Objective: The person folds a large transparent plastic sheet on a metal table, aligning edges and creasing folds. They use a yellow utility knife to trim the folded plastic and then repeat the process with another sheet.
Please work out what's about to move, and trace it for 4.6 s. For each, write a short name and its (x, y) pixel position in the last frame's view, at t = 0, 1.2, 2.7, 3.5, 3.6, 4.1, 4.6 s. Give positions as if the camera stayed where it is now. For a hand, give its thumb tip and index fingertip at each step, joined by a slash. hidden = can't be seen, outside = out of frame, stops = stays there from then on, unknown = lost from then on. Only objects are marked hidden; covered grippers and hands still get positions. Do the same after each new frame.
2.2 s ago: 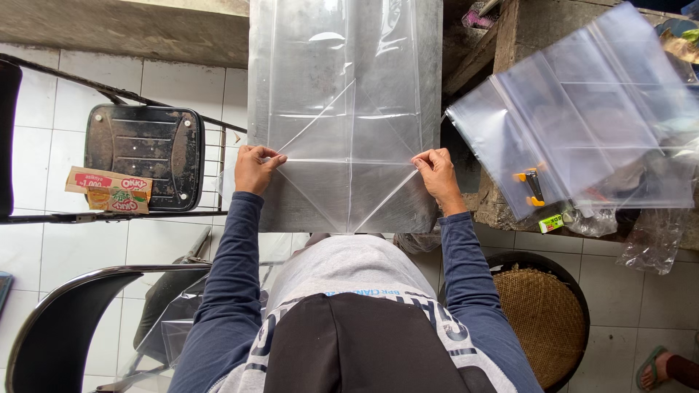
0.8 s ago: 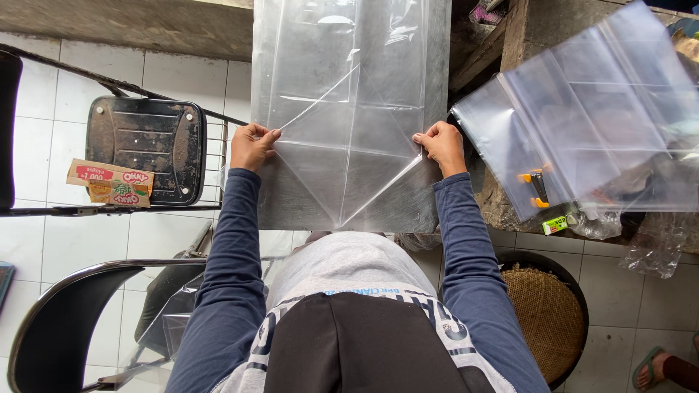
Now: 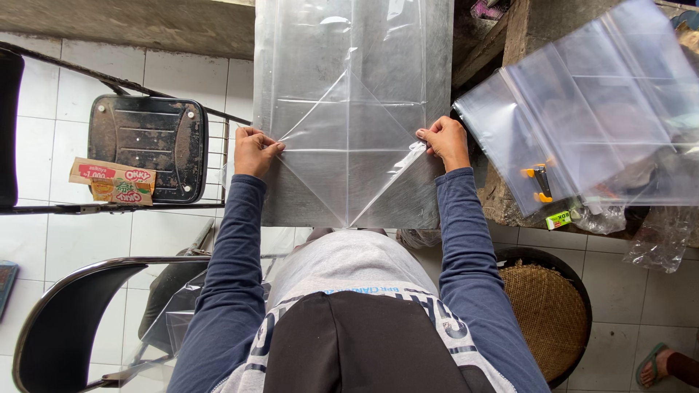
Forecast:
left hand: (283, 145)/(274, 147) (278, 143)/(274, 142) (361, 121)/(362, 97) (279, 125)/(278, 138) (281, 131)/(277, 140) (278, 138)/(270, 131) (338, 229)/(348, 208)
right hand: (418, 131)/(431, 135) (323, 165)/(328, 133) (330, 189)/(332, 152) (327, 198)/(329, 162) (327, 198)/(329, 162) (324, 201)/(327, 160) (339, 190)/(328, 159)

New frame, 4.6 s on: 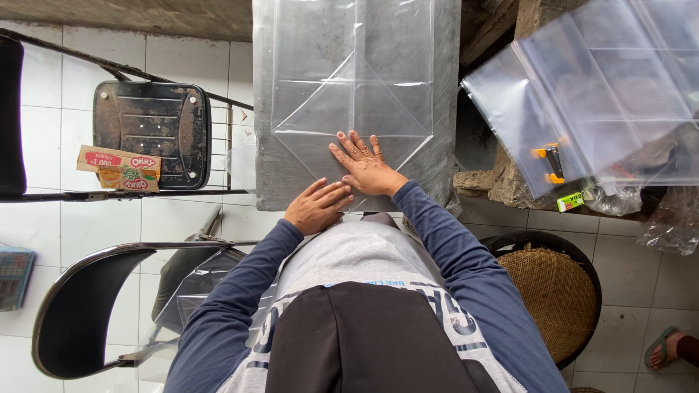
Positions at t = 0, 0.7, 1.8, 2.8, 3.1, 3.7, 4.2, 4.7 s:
left hand: (343, 218)/(353, 197) (342, 223)/(358, 211) (345, 204)/(355, 187) (333, 165)/(322, 165) (332, 166)/(328, 160) (354, 176)/(331, 162) (334, 171)/(316, 170) (315, 175)/(296, 176)
right hand: (343, 178)/(332, 146) (341, 180)/(334, 146) (365, 189)/(354, 172) (371, 167)/(379, 170) (371, 169)/(372, 160) (358, 174)/(366, 167) (365, 175)/(379, 170) (394, 176)/(408, 173)

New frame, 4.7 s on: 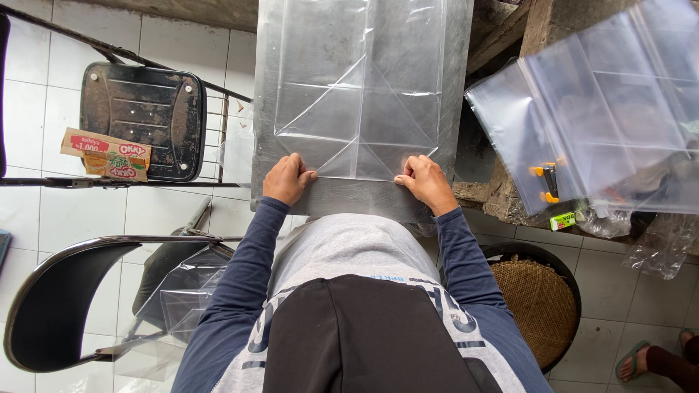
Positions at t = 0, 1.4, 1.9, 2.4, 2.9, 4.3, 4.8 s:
left hand: (317, 174)/(298, 173) (333, 106)/(357, 116) (328, 104)/(350, 125) (358, 138)/(351, 120) (360, 140)/(355, 121) (356, 157)/(358, 143) (357, 158)/(354, 136)
right hand: (396, 180)/(410, 177) (358, 70)/(359, 65) (355, 133)/(356, 129) (384, 136)/(402, 122) (369, 136)/(392, 105) (362, 130)/(380, 100) (379, 120)/(395, 98)

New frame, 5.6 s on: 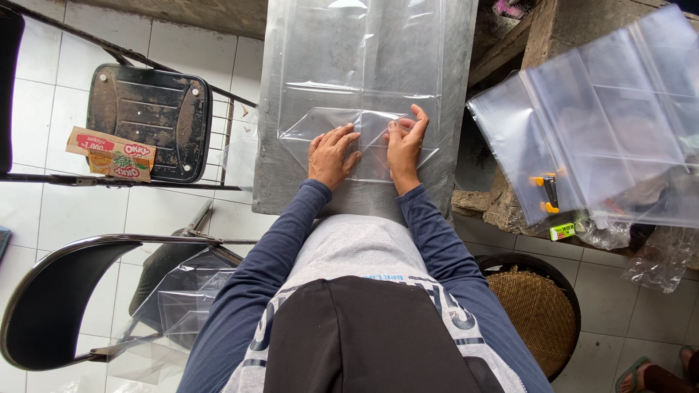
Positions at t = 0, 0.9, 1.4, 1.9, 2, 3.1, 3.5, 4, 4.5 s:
left hand: (359, 155)/(358, 135) (344, 131)/(336, 106) (349, 142)/(337, 107) (347, 145)/(349, 140) (347, 145)/(350, 140) (348, 144)/(348, 140) (347, 150)/(340, 150) (348, 149)/(349, 148) (354, 154)/(352, 151)
right hand: (393, 123)/(413, 106) (355, 151)/(362, 120) (353, 156)/(361, 120) (367, 146)/(380, 129) (373, 147)/(381, 142) (359, 142)/(363, 146) (364, 144)/(364, 143) stops

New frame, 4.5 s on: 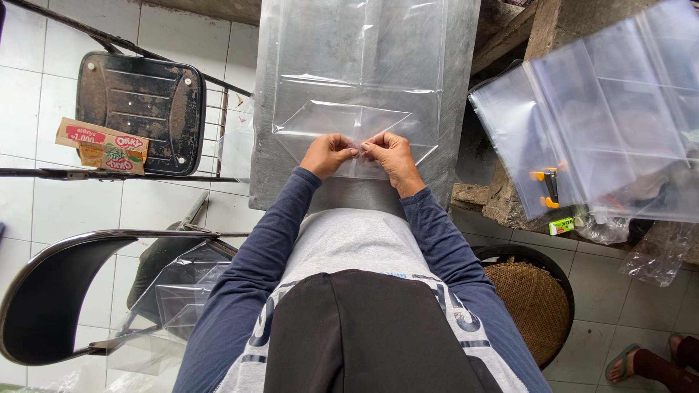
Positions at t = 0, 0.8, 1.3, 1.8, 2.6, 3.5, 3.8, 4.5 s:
yellow and black stapler: (550, 187) (550, 187) (550, 179) (548, 179) (387, 154) (368, 151) stops
right hand: (366, 144)/(368, 144) (381, 136)/(384, 134) (539, 179)/(562, 171) (539, 181)/(556, 180) (393, 156)/(388, 151) (372, 153)/(370, 148) stops

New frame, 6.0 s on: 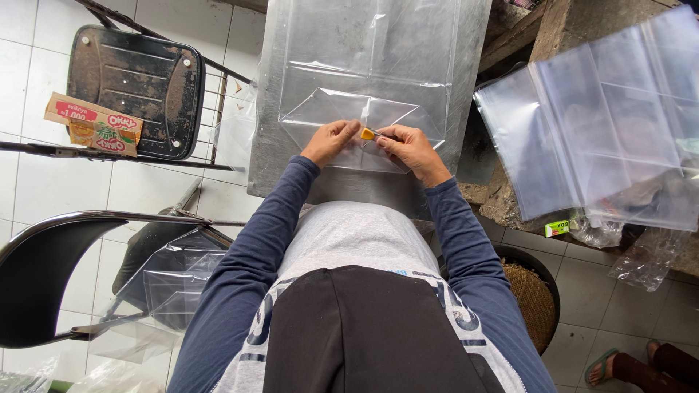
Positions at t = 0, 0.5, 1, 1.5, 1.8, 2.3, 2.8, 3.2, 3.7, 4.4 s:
yellow and black stapler: (375, 135) (383, 140) (382, 143) (378, 133) (377, 131) (374, 132) (378, 151) (373, 150) (374, 148) (552, 170)
left hand: (359, 128)/(360, 133) (364, 141)/(366, 137) (369, 146)/(367, 139) (357, 118)/(369, 127) (360, 120)/(368, 130) (364, 128)/(367, 132) (359, 139)/(363, 140) (357, 141)/(361, 140) (363, 150)/(360, 145) (371, 153)/(371, 120)
right hand: (380, 141)/(376, 136) (387, 144)/(385, 140) (381, 147)/(381, 145) (386, 135)/(381, 134) (384, 135)/(380, 132) (378, 135)/(376, 135) (380, 156)/(377, 148) (375, 154)/(374, 148) (373, 153)/(371, 148) (543, 171)/(555, 171)

